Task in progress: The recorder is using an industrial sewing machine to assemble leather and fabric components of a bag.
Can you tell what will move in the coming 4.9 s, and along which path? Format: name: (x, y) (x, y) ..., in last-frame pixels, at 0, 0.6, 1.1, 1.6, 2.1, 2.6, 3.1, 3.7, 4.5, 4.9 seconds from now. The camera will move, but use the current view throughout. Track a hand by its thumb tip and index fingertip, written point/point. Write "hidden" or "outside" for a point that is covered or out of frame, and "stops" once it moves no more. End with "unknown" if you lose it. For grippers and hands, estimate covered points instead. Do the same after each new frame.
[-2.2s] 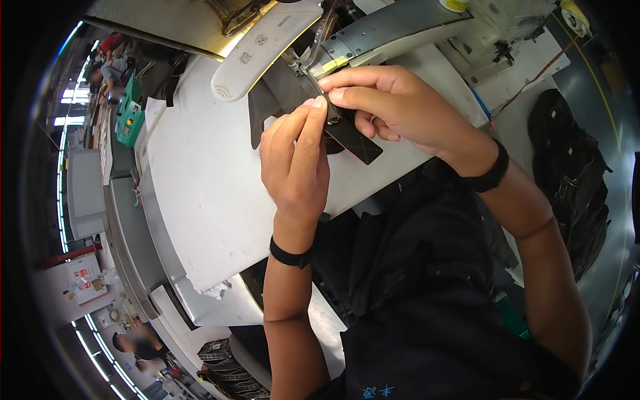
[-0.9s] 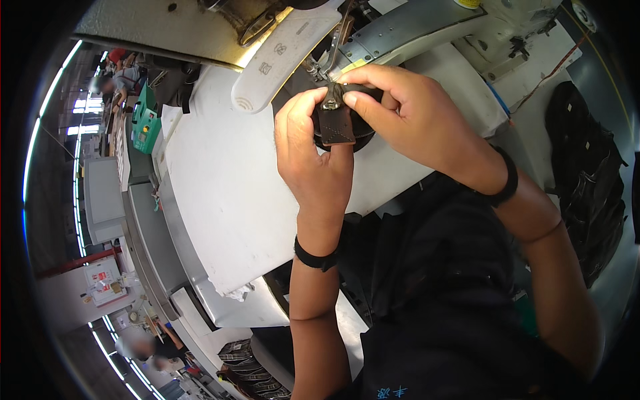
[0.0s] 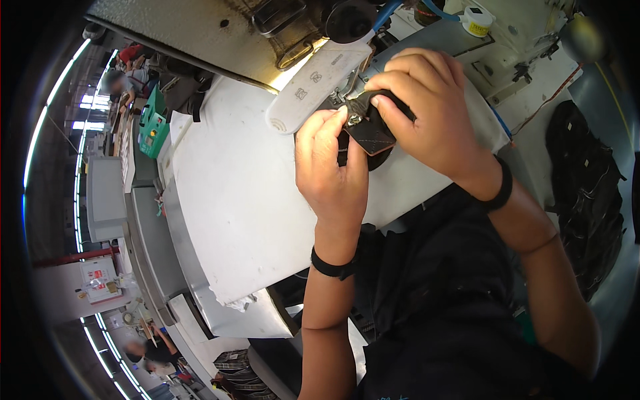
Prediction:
dark fabric bag with zipper, leather tab and plaid lining: (370, 126) (372, 127) (368, 126) (366, 126) (365, 126) (362, 128) (370, 119) (366, 115) (339, 122) (345, 117)
left hand: (355, 130)/(345, 110) (347, 134)/(351, 112) (343, 127)/(341, 107) (342, 127)/(339, 114) (338, 125)/(336, 113) (335, 126)/(332, 112) (351, 120)/(335, 105) (346, 103)/(334, 92) (316, 104)/(308, 92) (346, 127)/(311, 102)
right hand: (387, 100)/(377, 82) (380, 83)/(367, 77) (373, 94)/(373, 87) (375, 94)/(376, 88) (372, 93)/(370, 85) (371, 96)/(373, 90) (379, 88)/(378, 81) (385, 122)/(376, 104) (361, 140)/(359, 116) (378, 128)/(384, 117)

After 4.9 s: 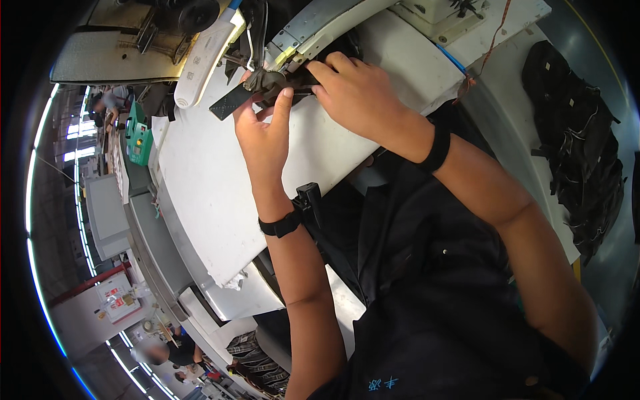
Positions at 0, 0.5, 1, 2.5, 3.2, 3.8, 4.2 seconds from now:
dark fabric bag with zipper, leather tab and plaid lining: (285, 84) (271, 92) (268, 99) (261, 99) (275, 93) (274, 104) (281, 109)
left hand: (287, 92)/(254, 78) (243, 107)/(233, 90) (250, 115)/(240, 89) (282, 109)/(253, 93) (258, 108)/(246, 96) (247, 85)/(236, 79) (245, 82)/(242, 77)
right hand: (319, 87)/(323, 75) (281, 142)/(281, 106) (297, 100)/(279, 82) (289, 113)/(285, 107) (357, 115)/(344, 94) (283, 91)/(274, 97) (277, 88)/(279, 97)

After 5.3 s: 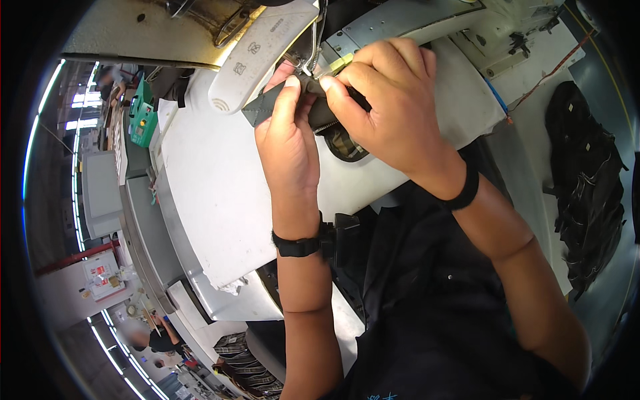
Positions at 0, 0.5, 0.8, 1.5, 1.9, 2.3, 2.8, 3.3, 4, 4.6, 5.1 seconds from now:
dark fabric bag with zipper, leather tab and plaid lining: (326, 114) (337, 114) (337, 114) (339, 112) (344, 113) (343, 111) (345, 108) (345, 107) (349, 109) (342, 107) (320, 92)
left hand: (288, 81)/(288, 63) (295, 82)/(296, 65) (294, 84)/(297, 66) (294, 80)/(301, 65) (292, 78)/(298, 62) (295, 79)/(307, 67) (293, 73)/(301, 61) (290, 70)/(303, 59) (322, 79)/(302, 65) (283, 71)/(285, 67) (280, 73)/(299, 68)
right hand: (332, 87)/(350, 86) (337, 76)/(352, 77) (332, 79)/(357, 84) (332, 69)/(357, 82) (332, 63)/(355, 77) (335, 73)/(363, 78) (328, 58)/(345, 60) (324, 61)/(342, 60) (328, 59)/(346, 60) (324, 52)/(341, 52) (328, 109)/(340, 130)

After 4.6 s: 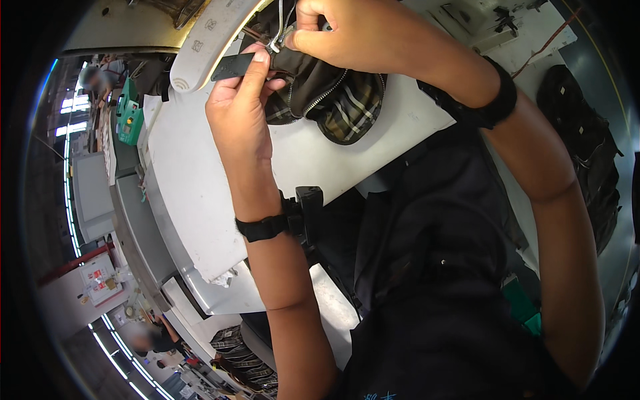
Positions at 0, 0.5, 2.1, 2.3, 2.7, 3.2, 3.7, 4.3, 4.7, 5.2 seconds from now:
dark fabric bag with zipper, leather tab and plaid lining: (320, 86) (296, 72) (311, 92) (314, 91) (315, 90) (316, 89) (319, 85) stops
left hand: (259, 53)/(262, 50) (255, 55)/(276, 50) (273, 71)/(267, 55) (277, 70)/(269, 53) (251, 61)/(271, 61) (256, 55)/(276, 60) (262, 57)/(279, 53) (264, 53)/(281, 52) (257, 55)/(280, 71) (260, 55)/(282, 66)
right hand: (298, 29)/(316, 30) (304, 87)/(319, 109) (307, 57)/(316, 48) (303, 51)/(314, 40) (301, 44)/(313, 40) (300, 39)/(308, 36) (301, 41)/(318, 38) (300, 34)/(311, 33) (298, 34)/(305, 35) (306, 38)/(314, 37)

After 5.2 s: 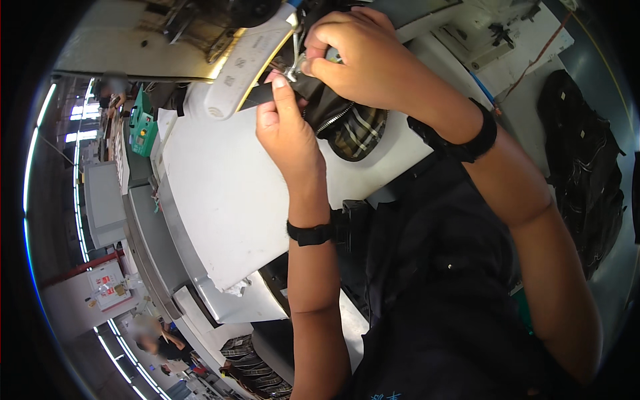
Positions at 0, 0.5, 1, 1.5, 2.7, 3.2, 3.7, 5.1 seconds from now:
dark fabric bag with zipper, leather tab and plaid lining: (328, 106) (326, 106) (322, 110) (331, 94) (334, 87) (330, 90) (328, 98) (330, 103)
left hand: (272, 80)/(292, 90) (275, 79)/(294, 94) (264, 83)/(283, 67) (254, 64)/(280, 42) (282, 65)/(292, 40) (289, 68)/(295, 48) (270, 66)/(284, 47) (311, 101)/(295, 91)
right hand: (314, 64)/(322, 63) (312, 61)/(320, 58) (326, 56)/(324, 55) (337, 34)/(335, 22) (328, 24)/(321, 14) (351, 34)/(349, 29) (336, 45)/(316, 41) (358, 69)/(358, 58)

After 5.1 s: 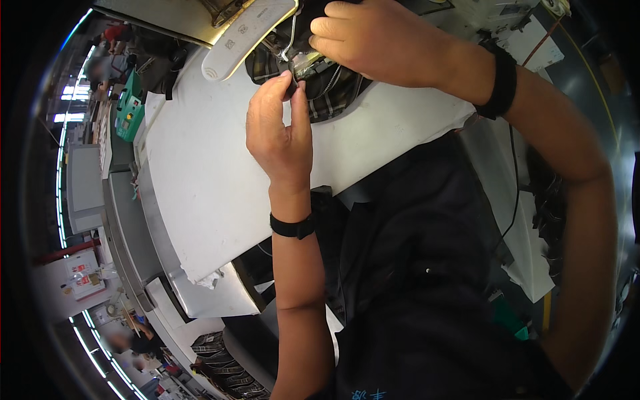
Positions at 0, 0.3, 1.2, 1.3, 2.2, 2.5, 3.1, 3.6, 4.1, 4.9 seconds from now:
dark fabric bag with zipper, leather tab and plaid lining: (320, 88) (319, 84) (317, 84) (320, 83) (303, 71) (300, 72) (284, 85) (303, 101) (298, 108) (303, 106)
left hand: (302, 86)/(288, 74) (298, 78)/(288, 70) (292, 69)/(290, 71) (312, 88)/(296, 84) (313, 82)/(273, 69) (335, 77)/(338, 84) (292, 111)/(285, 99) (290, 76)/(287, 71) stops
right hand: (350, 59)/(351, 49) (350, 55)/(349, 46) (346, 57)/(327, 46) (344, 83)/(326, 66) (320, 73)/(316, 73) (323, 64)/(319, 56) (300, 99)/(319, 106) (312, 95)/(320, 96) (306, 97)/(311, 99) (311, 87)/(314, 103)

